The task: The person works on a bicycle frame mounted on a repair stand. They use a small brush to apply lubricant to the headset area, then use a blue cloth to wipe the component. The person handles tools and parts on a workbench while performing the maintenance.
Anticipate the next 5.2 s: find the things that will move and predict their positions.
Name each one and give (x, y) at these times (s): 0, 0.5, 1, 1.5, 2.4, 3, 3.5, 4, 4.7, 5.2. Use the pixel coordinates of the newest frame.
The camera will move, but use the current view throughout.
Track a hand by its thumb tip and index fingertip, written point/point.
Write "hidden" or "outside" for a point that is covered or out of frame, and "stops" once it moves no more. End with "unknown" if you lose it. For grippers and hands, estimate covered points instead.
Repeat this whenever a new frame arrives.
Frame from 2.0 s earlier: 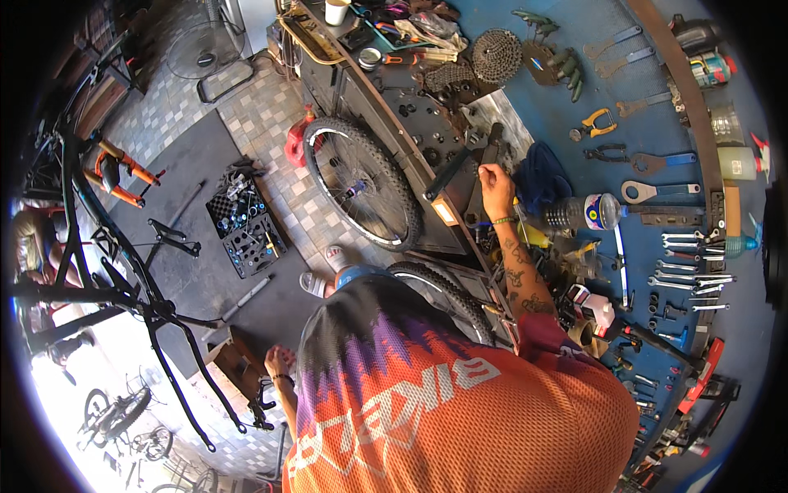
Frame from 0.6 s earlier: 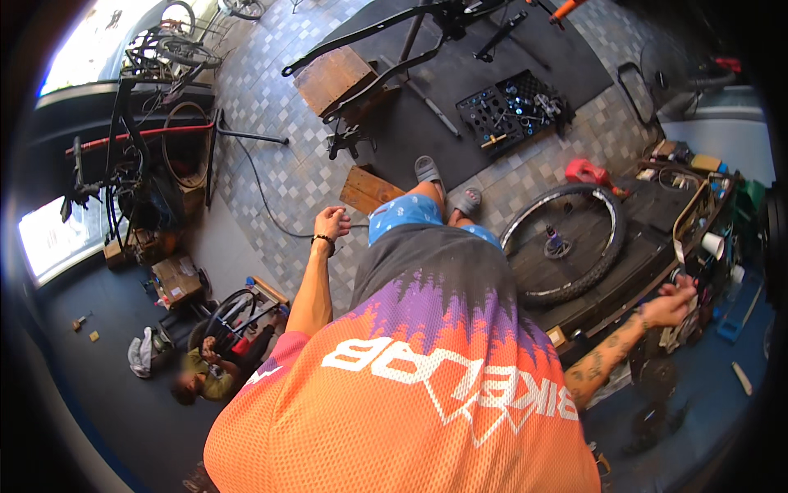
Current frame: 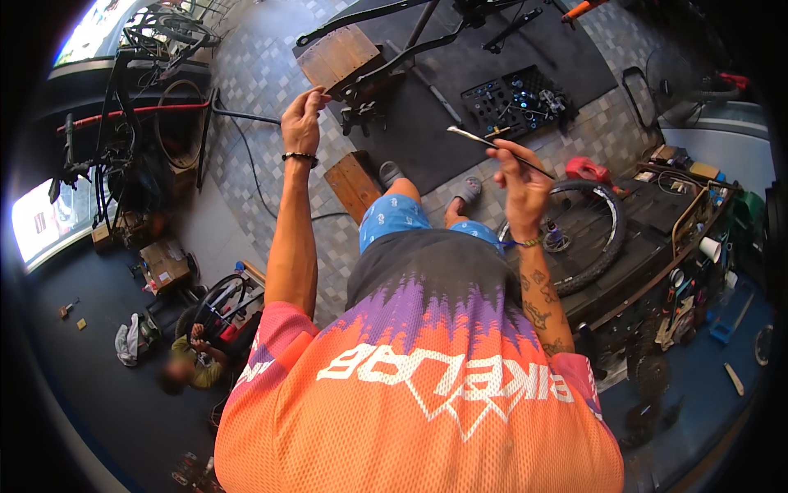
small thin black-handled brush: (499, 149) (498, 167) (552, 249) (586, 204) (599, 168) (585, 152) (580, 147) (500, 92) (504, 122) (512, 117)
black bicycle frame: (458, 18) (458, 18) outside outside (526, 3) (544, 8) (545, 14) (539, 19) (535, 81) (539, 85)
left hand: (314, 95)/(320, 93) outside (389, 15)/(395, 16) (403, 20)/(407, 20) (476, 28)/(473, 26) (496, 19)/(494, 4) (511, 78)/(506, 85) (506, 103)/(506, 96) (515, 126)/(531, 117) (524, 125)/(534, 120)
right hand: (502, 151)/(499, 141) (502, 168)/(498, 163) (560, 256)/(557, 249) (595, 215)/(590, 208) (602, 169)/(600, 164) (585, 150)/(580, 146) (578, 143)/(573, 141) (573, 106)/(574, 95) (542, 113)/(544, 110) (543, 113)/(545, 110)

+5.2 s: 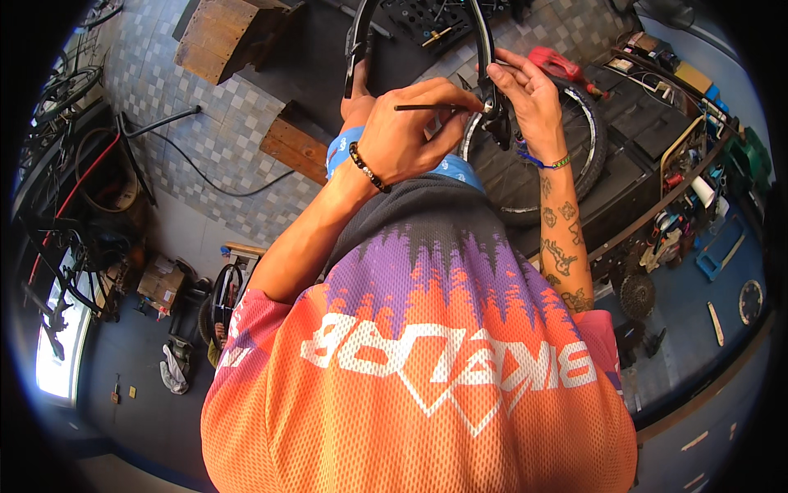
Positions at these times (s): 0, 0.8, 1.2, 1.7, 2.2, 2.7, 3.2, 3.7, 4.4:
small thin black-handled brush: (441, 107) (455, 70) (458, 77) (439, 91) (432, 106) (434, 137) (435, 101) (459, 88) (441, 105)
left hand: (460, 117)/(476, 107) (467, 76)/(473, 79) (459, 65)/(471, 82) (445, 84)/(467, 91) (465, 112)/(474, 103) (456, 131)/(478, 112) (465, 109)/(470, 99) (453, 76)/(466, 88) (443, 98)/(460, 101)

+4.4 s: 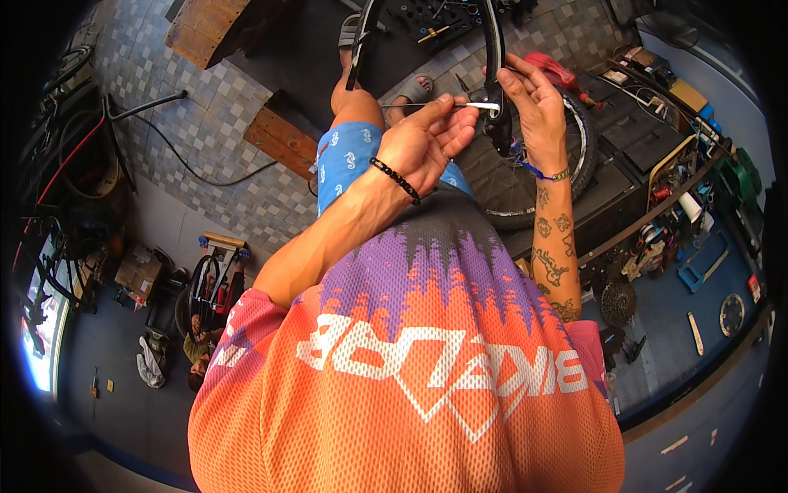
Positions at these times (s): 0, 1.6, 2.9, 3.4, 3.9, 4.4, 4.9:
small thin black-handled brush: (441, 105) (316, 111) (328, 58) (330, 80) (315, 142) (326, 94) (368, 60)
black bicycle frame: (491, 27) outside outside outside outside stops
left hand: (444, 98)/(460, 103) (343, 104)/(342, 92) (351, 75)/(356, 62) (353, 88)/(355, 68) (337, 124)/(351, 98) (348, 94)/(349, 79) (359, 43)/(370, 59)
right hand: (501, 73)/(501, 58) (400, 42)/(417, 15) (404, 37)/(418, 13) (403, 37)/(419, 11) (400, 37)/(417, 12) stops

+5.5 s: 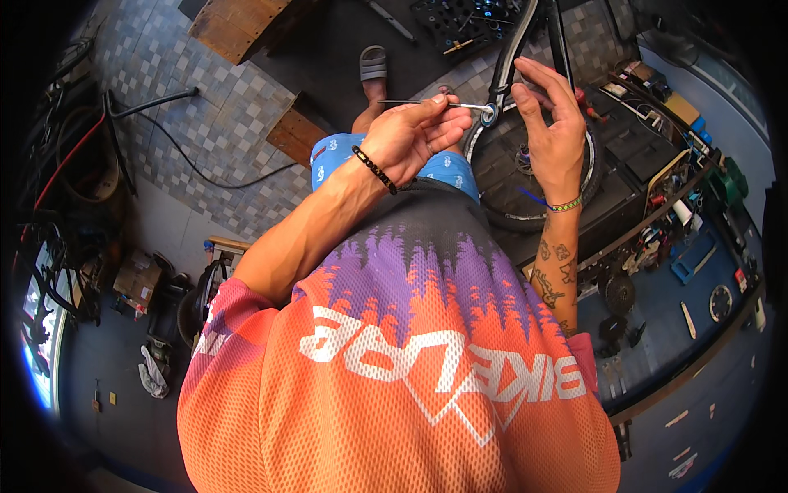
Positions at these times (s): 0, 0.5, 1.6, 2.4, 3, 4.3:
small thin black-handled brush: (436, 104) (451, 87) (472, 82) (476, 80) (438, 129) (434, 114)
left hand: (436, 97)/(455, 101) (455, 84)/(462, 89) (482, 110)/(483, 95) (482, 72)/(478, 79) (459, 132)/(477, 110) (437, 111)/(451, 102)

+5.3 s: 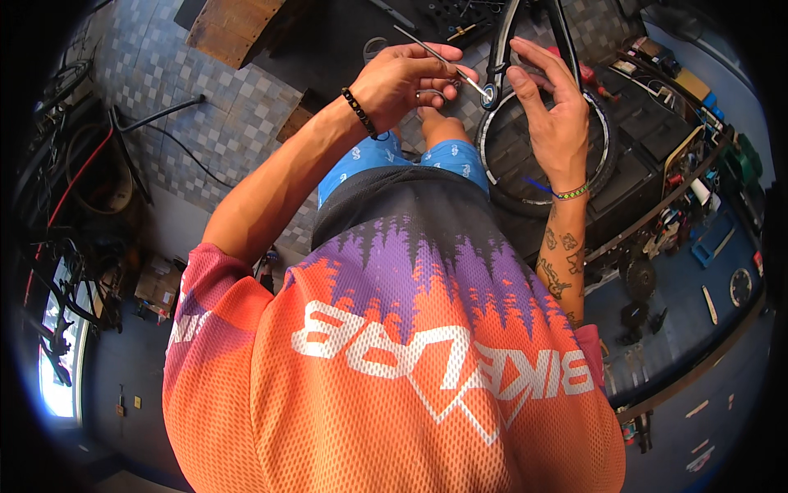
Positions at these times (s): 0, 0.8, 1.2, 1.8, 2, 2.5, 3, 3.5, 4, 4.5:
small thin black-handled brush: (442, 60) (388, 42) (634, 248) (657, 227) hidden hidden hidden hidden hidden hidden
black bicycle frame: (507, 25) (543, 19) hidden hidden hidden hidden hidden hidden hidden hidden
blue cloth: hidden hidden (567, 311) (567, 311) (567, 311) (567, 311) (567, 311) (556, 299) (591, 337) (642, 310)
small black linkage part: hidden hidden hidden hidden hidden (604, 259) (600, 280) (597, 288) (615, 299) hidden
left hand: (449, 68)/(457, 57) (427, 83)/(453, 75) (607, 227)/(641, 225) (651, 241)/(647, 236) (652, 232)/(650, 229) (651, 239)/(651, 236) (604, 279)/(613, 276) (599, 289)/(590, 287) (615, 300)/(613, 294) (633, 305)/(636, 305)
right hand: (512, 71)/(518, 47) (567, 119)/(573, 92) (635, 243)/(637, 235) (660, 221)/(659, 219) (643, 216)/(649, 225) (602, 256)/(604, 263) (597, 276)/(605, 282) (555, 298)/(553, 306) (592, 355)/(591, 350) (639, 321)/(642, 324)

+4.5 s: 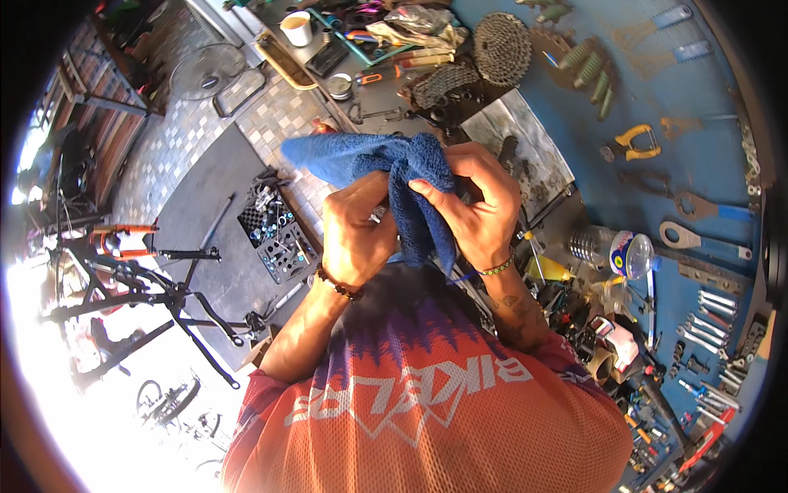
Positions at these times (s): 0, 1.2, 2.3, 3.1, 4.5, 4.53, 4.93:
blue cloth: (394, 179) (327, 232) (299, 224) (330, 223) (279, 255) (278, 255) (285, 247)
small black linkage part: hidden (298, 215) (277, 210) (306, 199) hidden hidden hidden
left hand: (396, 202)/(388, 202) (286, 230)/(305, 235) (270, 226)/(294, 235) (305, 235)/(304, 211) (243, 235)/(249, 224) (239, 238)/(248, 226) (249, 235)/(251, 214)
right hand: (418, 180)/(431, 163) (313, 212)/(296, 190) (293, 221)/(290, 187) (313, 206)/(300, 175) (274, 231)/(272, 218) (273, 236)/(270, 221) (276, 225)/(268, 209)

